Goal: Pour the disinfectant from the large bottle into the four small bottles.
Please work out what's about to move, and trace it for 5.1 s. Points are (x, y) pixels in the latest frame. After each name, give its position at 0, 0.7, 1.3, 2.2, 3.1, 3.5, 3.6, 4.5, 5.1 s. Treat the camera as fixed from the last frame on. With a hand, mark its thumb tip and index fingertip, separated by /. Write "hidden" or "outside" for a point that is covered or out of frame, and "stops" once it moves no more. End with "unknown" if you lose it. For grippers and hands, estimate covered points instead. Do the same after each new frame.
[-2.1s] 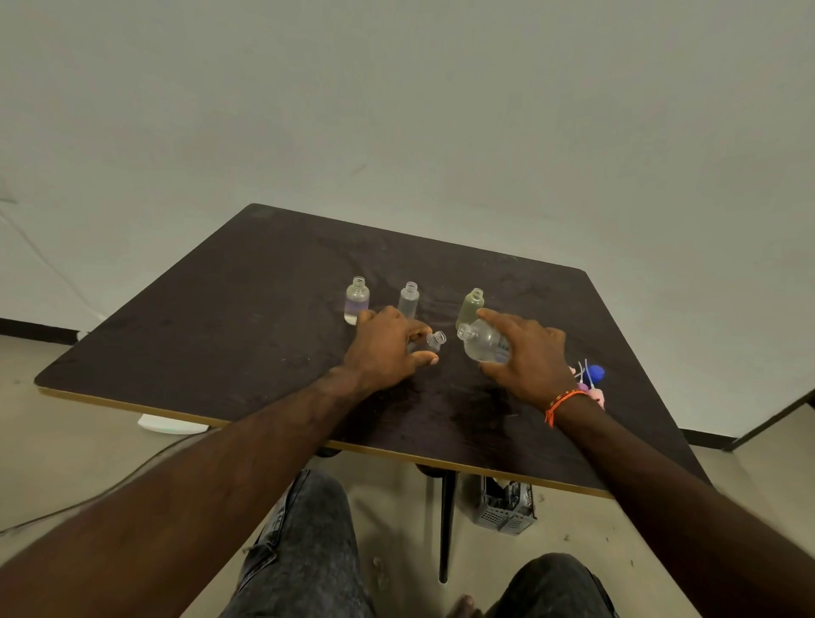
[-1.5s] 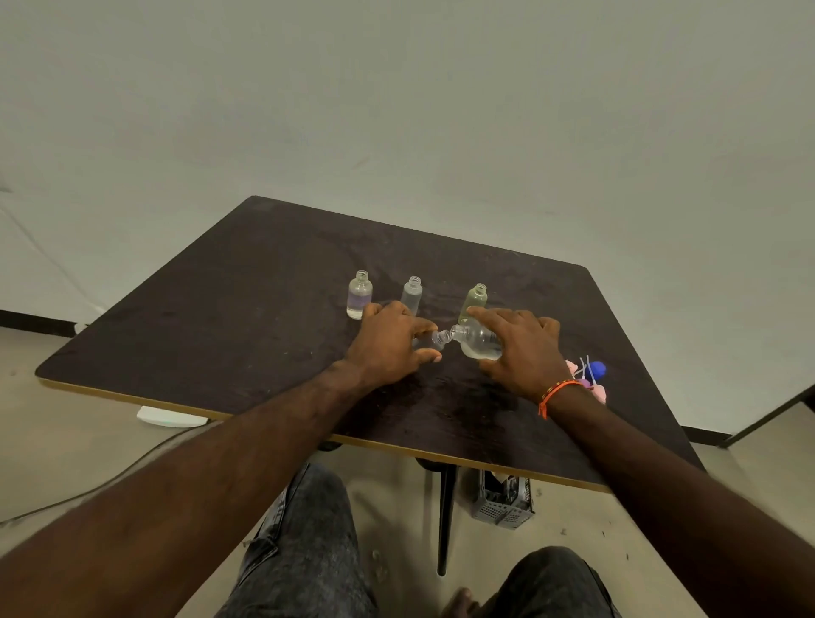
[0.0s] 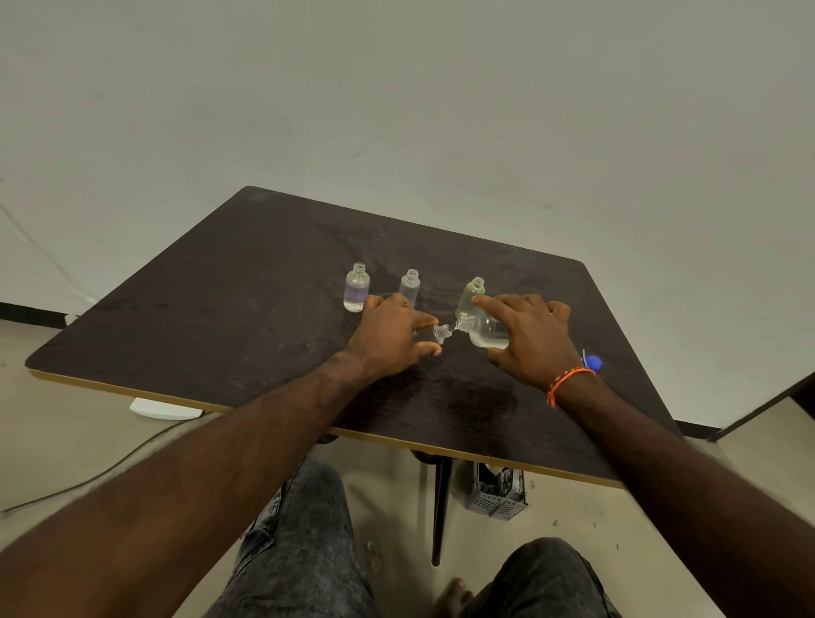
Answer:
large clear bottle with blue label: (494, 331) (493, 331) (490, 329) (506, 332) (517, 331) (526, 334) (525, 334) (493, 327) (493, 336)
small clear bottle: (430, 335) (429, 334) (428, 334) (444, 316) hidden hidden hidden (442, 299) (442, 299)
small yellow-green bottle: (471, 297) (471, 297) (471, 297) (471, 297) (471, 297) (471, 297) (477, 305) (431, 331) (433, 332)
left hand: (440, 343)/(435, 311) (440, 342)/(434, 312) (439, 341)/(433, 311) (452, 318)/(440, 315) (476, 292)/(458, 265) (491, 301)/(464, 282) (492, 302)/(469, 283) (438, 352)/(432, 321) (442, 346)/(436, 323)
right hand: (487, 346)/(480, 296) (485, 345)/(479, 293) (483, 346)/(477, 293) (488, 337)/(514, 292) (504, 333)/(529, 292) (515, 335)/(542, 296) (515, 334)/(542, 296) (477, 347)/(492, 296) (484, 355)/(484, 300)

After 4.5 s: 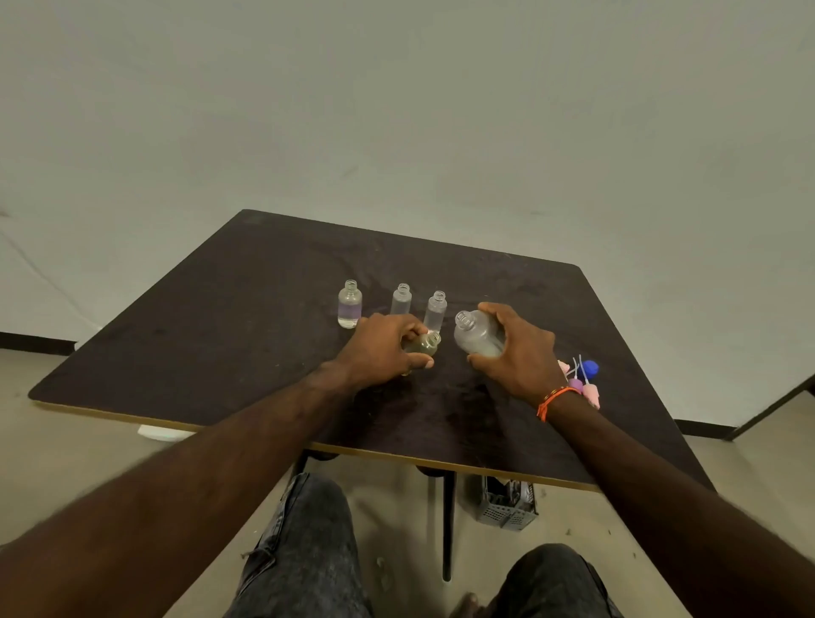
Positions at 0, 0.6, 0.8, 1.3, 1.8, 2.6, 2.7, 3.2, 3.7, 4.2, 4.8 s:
left hand: (431, 365)/(424, 334) (435, 359)/(429, 336) (436, 357)/(429, 331) (439, 358)/(432, 332) (440, 358)/(434, 331) (440, 359)/(435, 331) (440, 359)/(435, 331) (440, 359)/(434, 329) (440, 359)/(434, 329) (438, 358)/(431, 336) (447, 354)/(441, 330)
right hand: (469, 358)/(481, 307) (476, 365)/(474, 311) (477, 362)/(472, 309) (485, 360)/(476, 304) (488, 359)/(476, 305) (495, 356)/(481, 302) (495, 356)/(481, 302) (493, 357)/(480, 302) (492, 358)/(479, 302) (487, 360)/(477, 304) (476, 348)/(490, 298)

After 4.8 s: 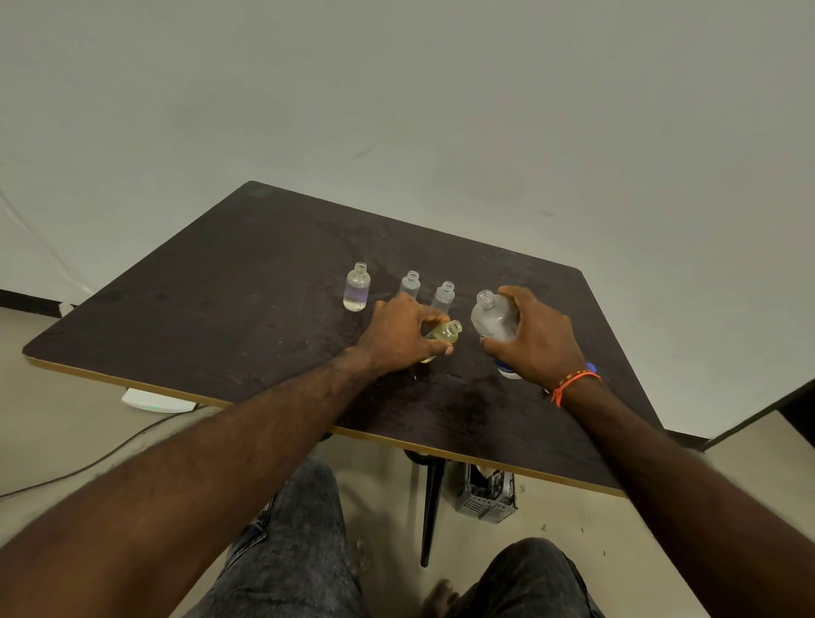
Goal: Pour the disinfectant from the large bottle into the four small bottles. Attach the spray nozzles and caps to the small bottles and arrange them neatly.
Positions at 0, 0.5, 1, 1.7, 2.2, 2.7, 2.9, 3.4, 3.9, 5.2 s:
large clear bottle with blue label: (499, 329) (528, 341) (558, 339) (571, 343) (578, 346) (573, 351) (567, 353) (562, 358) (582, 349) (619, 303)
small yellow-green bottle: (441, 338) (457, 336) (484, 322) (490, 318) (496, 313) (489, 332) (479, 341) (464, 338) hidden (463, 341)
left hand: (454, 344)/(449, 320) (463, 340)/(459, 320) (488, 320)/(483, 313) (493, 313)/(487, 305) (501, 315)/(495, 306) (491, 336)/(488, 329) (480, 343)/(475, 335) (476, 344)/(464, 308) (534, 341)/(530, 298) (543, 299)/(535, 262)
right hand: (484, 341)/(502, 293) (497, 344)/(527, 305) (509, 342)/(535, 308) (514, 347)/(541, 311) (517, 351)/(544, 313) (519, 349)/(545, 313) (519, 349)/(547, 313) (516, 352)/(542, 313) (535, 352)/(556, 312) (587, 324)/(615, 297)

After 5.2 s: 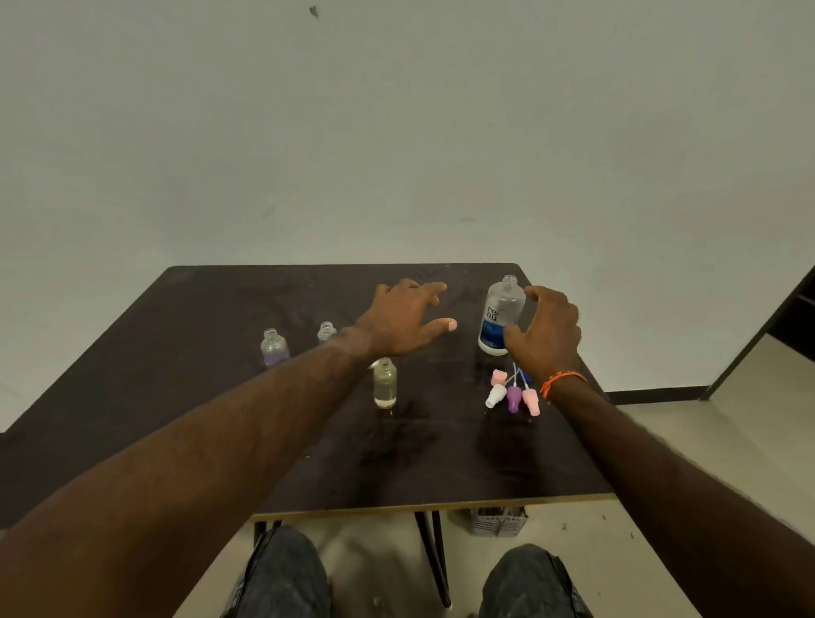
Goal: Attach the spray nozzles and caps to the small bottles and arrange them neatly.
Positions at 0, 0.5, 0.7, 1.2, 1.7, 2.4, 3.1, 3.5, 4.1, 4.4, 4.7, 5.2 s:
small yellow-green bottle: (385, 384) (383, 384) (378, 386) (361, 390) stops
white spray nozzle: (495, 395) (495, 395) (495, 395) (495, 395) (476, 371) (442, 330) (368, 324) (352, 362) stops
left hand: (449, 320)/(438, 283) (386, 399)/(377, 358) (383, 391)/(378, 372) (364, 396)/(359, 378) (363, 396)/(356, 377) (373, 389)/(362, 362) (372, 391)/(366, 366) (372, 391)/(366, 374) (371, 393)/(368, 374) (370, 393)/(366, 381) (371, 394)/(364, 381) (370, 397)/(361, 391)
right hand: (505, 331)/(525, 296) (410, 394)/(403, 365) (391, 396)/(383, 375) (418, 395)/(409, 375) (482, 407)/(483, 393) (444, 329)/(434, 321) (375, 310)/(371, 296) (358, 356)/(354, 347) (355, 367)/(357, 341) (351, 375)/(359, 333) (343, 379)/(360, 333) (343, 377)/(361, 347)

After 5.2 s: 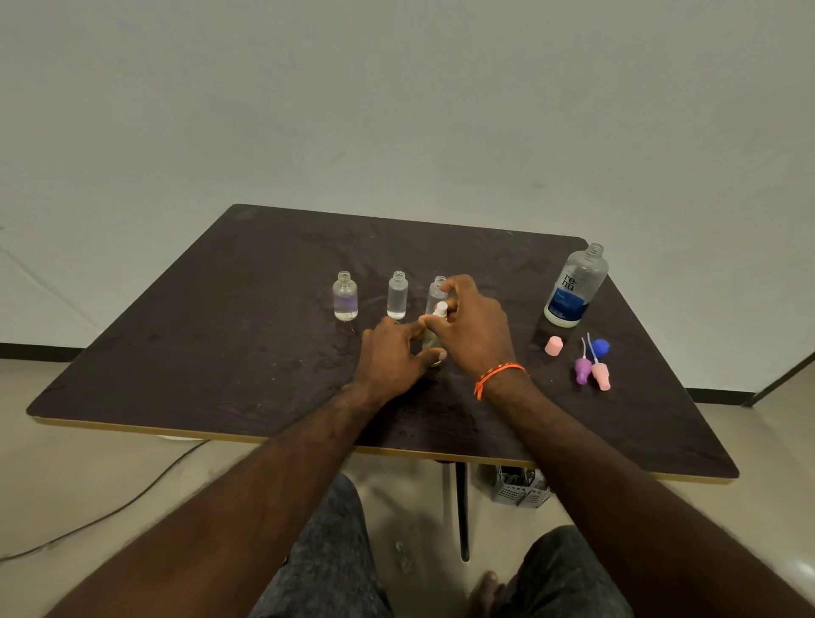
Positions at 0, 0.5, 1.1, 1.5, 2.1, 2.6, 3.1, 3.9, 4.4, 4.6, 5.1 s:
small yellow-green bottle: (433, 343) (372, 341) (291, 297) stops
small bottle with purple label: (345, 297) (345, 297) (345, 297) (345, 297) (346, 294) (356, 306) (452, 347) (472, 349) stops
white spray nozzle: (439, 311) (373, 314) (287, 269) stops
pink bottle cap: (554, 345) (554, 345) (554, 345) (554, 345) (554, 345) (554, 345) (554, 345) (537, 338) (479, 324) stops
left hand: (441, 348)/(431, 342) (381, 344)/(375, 336) (299, 305)/(294, 286) (297, 313)/(269, 279) (364, 307)/(332, 277) (369, 313)/(350, 299) (462, 361)/(450, 332) (484, 361)/(471, 347) (480, 363)/(469, 345) (479, 363)/(468, 337) (478, 363)/(467, 338)
right hand: (421, 324)/(441, 297) (382, 345)/(379, 325) (302, 325)/(303, 291) (316, 331)/(308, 307) (407, 337)/(394, 322) (391, 331)/(379, 322) (476, 363)/(468, 350) (537, 338)/(538, 328) (482, 324)/(477, 311) (465, 325)/(491, 323) (467, 330)/(484, 298)

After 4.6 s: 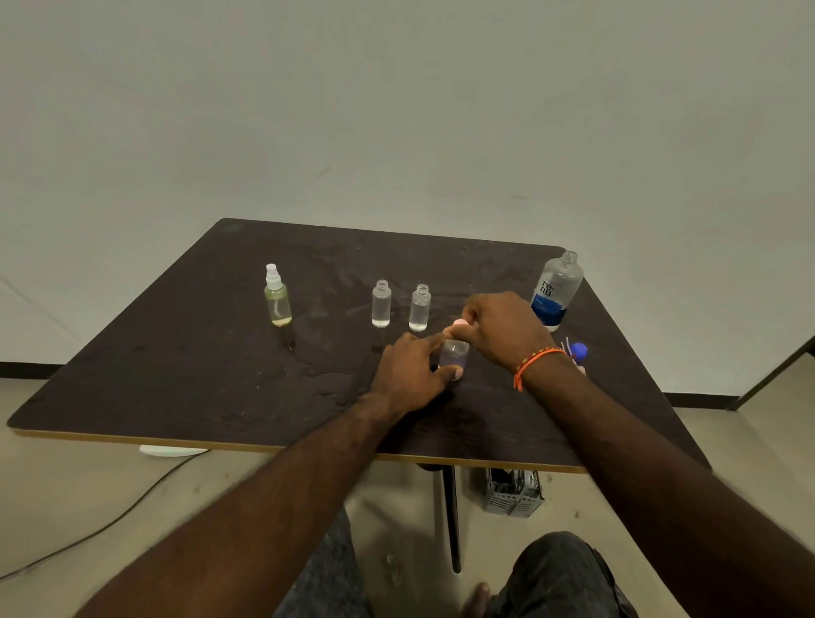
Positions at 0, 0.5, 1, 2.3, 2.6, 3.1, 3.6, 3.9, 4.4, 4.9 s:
small bottle with purple label: (453, 358) (452, 357) (451, 362) (430, 362) (362, 350) (310, 309) (305, 303) stops
small clear bottle: (381, 303) (381, 303) (381, 303) (381, 303) (381, 303) (381, 303) (381, 303) (381, 303) (380, 304) (404, 340)
pink bottle cap: (460, 326) (459, 328) (459, 330) (437, 334) (363, 324) (307, 283) (302, 278) stops
left hand: (460, 367)/(449, 343) (459, 367)/(449, 344) (460, 372)/(449, 354) (436, 378)/(426, 362) (363, 365)/(353, 354) (309, 333)/(305, 309) (313, 330)/(317, 314) (361, 335)/(346, 294) (381, 318)/(380, 297) (400, 353)/(395, 333)
right hand: (445, 330)/(470, 328) (446, 335)/(463, 304) (441, 341)/(460, 296) (428, 345)/(441, 338) (361, 342)/(362, 326) (317, 304)/(307, 293) (323, 312)/(329, 285) (395, 328)/(385, 305) (382, 341)/(394, 299) (412, 363)/(402, 338)

